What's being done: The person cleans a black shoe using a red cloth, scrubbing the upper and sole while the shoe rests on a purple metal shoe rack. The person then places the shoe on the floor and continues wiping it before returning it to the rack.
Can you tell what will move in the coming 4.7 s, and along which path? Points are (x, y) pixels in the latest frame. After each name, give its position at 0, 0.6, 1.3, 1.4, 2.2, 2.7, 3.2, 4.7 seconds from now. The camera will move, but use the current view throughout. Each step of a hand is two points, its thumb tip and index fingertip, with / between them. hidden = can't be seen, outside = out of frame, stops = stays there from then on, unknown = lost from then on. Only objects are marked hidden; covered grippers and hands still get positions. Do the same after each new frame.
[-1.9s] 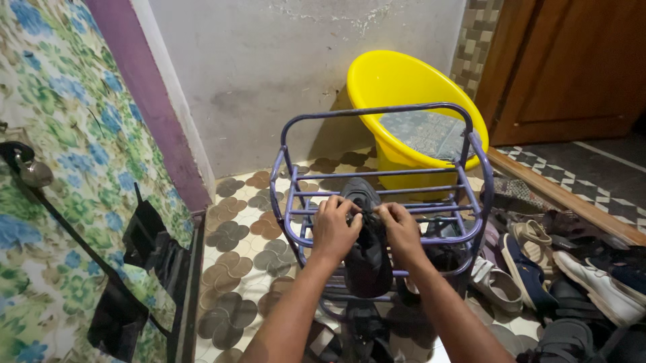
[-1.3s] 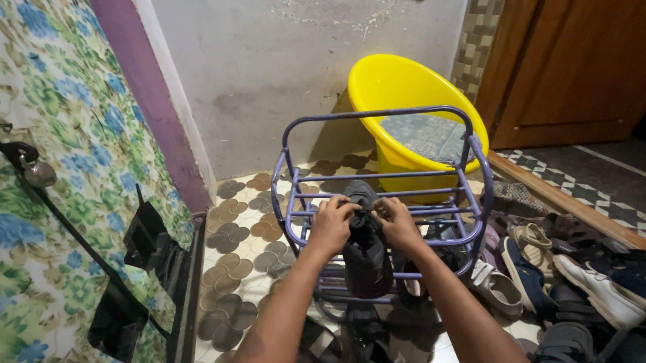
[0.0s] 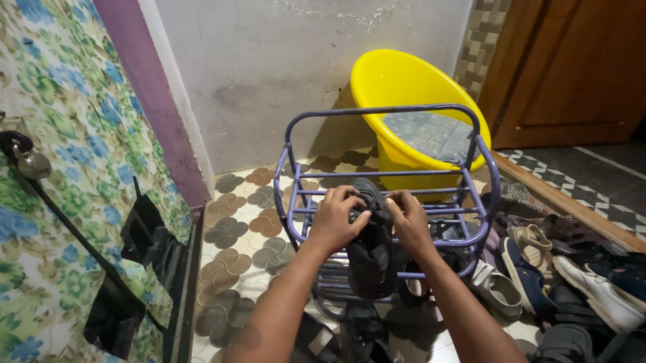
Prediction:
left hand: (367, 216)/(362, 208) (365, 213)/(358, 210) (363, 213)/(360, 211) (363, 209)/(358, 205) (361, 217)/(355, 214) (356, 223)/(359, 216) (364, 225)/(364, 208) (363, 219)/(354, 219)
right hand: (388, 200)/(387, 199) (378, 232)/(383, 230) (386, 203)/(398, 214) (386, 206)/(400, 205) (371, 206)/(369, 202) (370, 210)/(365, 205) (374, 208)/(371, 205) (376, 210)/(380, 203)

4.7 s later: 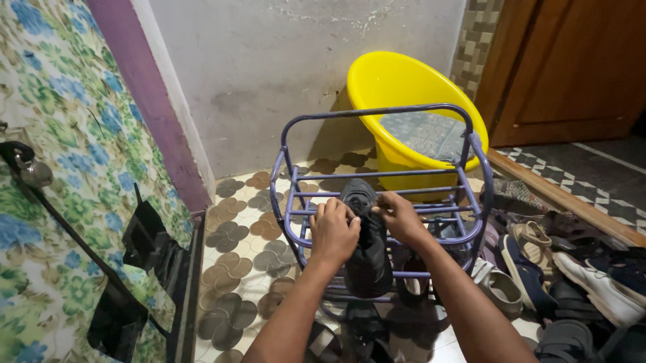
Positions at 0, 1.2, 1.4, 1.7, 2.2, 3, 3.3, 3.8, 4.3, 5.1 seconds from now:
right hand: (373, 211)/(377, 204) (367, 205)/(369, 208) (379, 197)/(386, 201) (380, 200)/(384, 204) (374, 220)/(377, 218) (378, 211)/(384, 207) (371, 204)/(371, 197) (376, 208)/(374, 210) (376, 209)/(375, 210) (366, 216)/(365, 205)

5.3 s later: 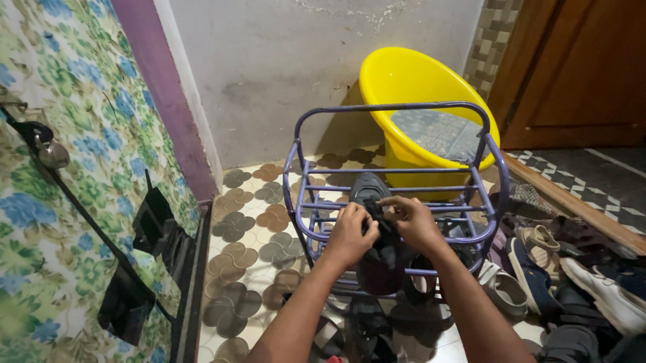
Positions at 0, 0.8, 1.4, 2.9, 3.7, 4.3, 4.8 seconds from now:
right hand: (386, 217)/(381, 204) (382, 217)/(391, 208) (373, 207)/(384, 208) (387, 200)/(400, 203) (397, 211)/(397, 205) (374, 204)/(375, 205) (377, 198)/(376, 195)

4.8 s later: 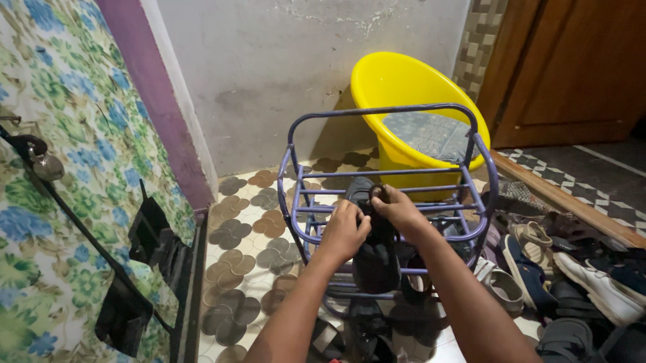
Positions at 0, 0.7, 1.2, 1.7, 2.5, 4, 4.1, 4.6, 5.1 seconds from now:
left hand: (369, 219)/(358, 220) (368, 224)/(363, 224) (363, 206)/(355, 205) (360, 202)/(355, 200) (372, 216)/(360, 213) (363, 218)/(366, 210) (363, 221)/(368, 209) (362, 215)/(360, 196) (367, 209)/(358, 192)
right hand: (371, 200)/(370, 198) (374, 202)/(380, 194) (373, 200)/(380, 202) (372, 207)/(378, 207) (371, 206)/(375, 206) (395, 230)/(398, 230) (394, 232)/(399, 230) (376, 209)/(378, 202) (383, 211)/(388, 208)

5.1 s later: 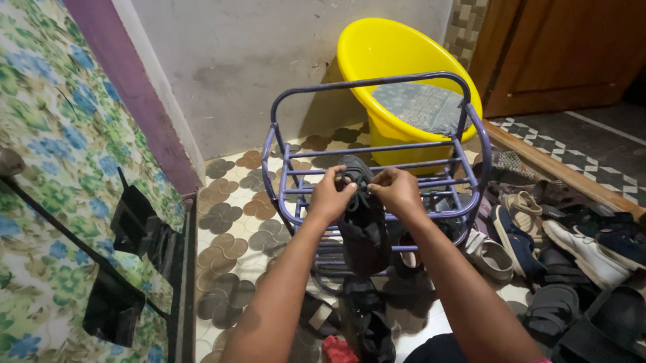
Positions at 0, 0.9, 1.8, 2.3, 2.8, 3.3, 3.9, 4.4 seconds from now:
black lace-up shoe: (362, 218) (341, 219) (262, 334) (329, 292) (352, 215) (342, 217) (362, 247) (362, 247)
black lace-up shoe: (368, 322) (368, 322) (368, 322) (368, 322) (368, 322) (355, 309) (362, 309) (358, 233)
left hand: (353, 186)/(343, 169) (332, 216)/(330, 213) outside/(275, 337) (332, 321)/(324, 300) (351, 261)/(349, 251) (363, 331)/(351, 315) (355, 332)/(354, 321) (340, 248)/(341, 218)
right hand: (369, 186)/(375, 183) (346, 234)/(361, 219) outside (344, 357)/(344, 320) (356, 272)/(361, 252) (358, 276)/(370, 248) (375, 317)/(379, 305) (375, 233)/(384, 207)

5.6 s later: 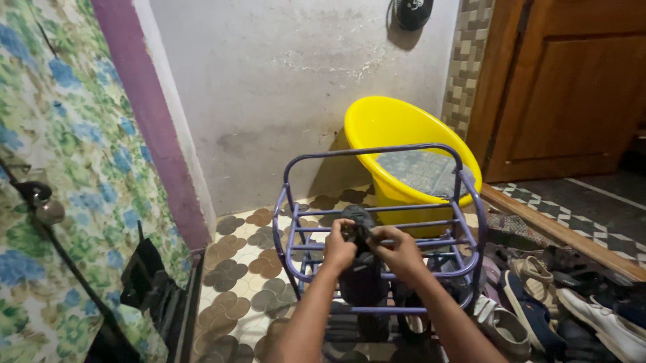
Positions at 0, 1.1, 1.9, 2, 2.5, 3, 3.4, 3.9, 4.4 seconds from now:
left hand: (355, 246)/(351, 223) (359, 243)/(341, 226) (353, 239)/(354, 230) (352, 238)/(354, 229) (352, 224)/(356, 227) (362, 232)/(354, 226) (341, 222)/(347, 225) (316, 223)/(312, 221) (355, 241)/(350, 237)
right hand: (371, 246)/(372, 240) (400, 250)/(392, 257) (367, 241)/(368, 225) (363, 242)/(365, 228) (373, 230)/(375, 229) (366, 204)/(367, 209) (389, 212)/(394, 206) (370, 234)/(370, 226) (369, 221)/(375, 225)

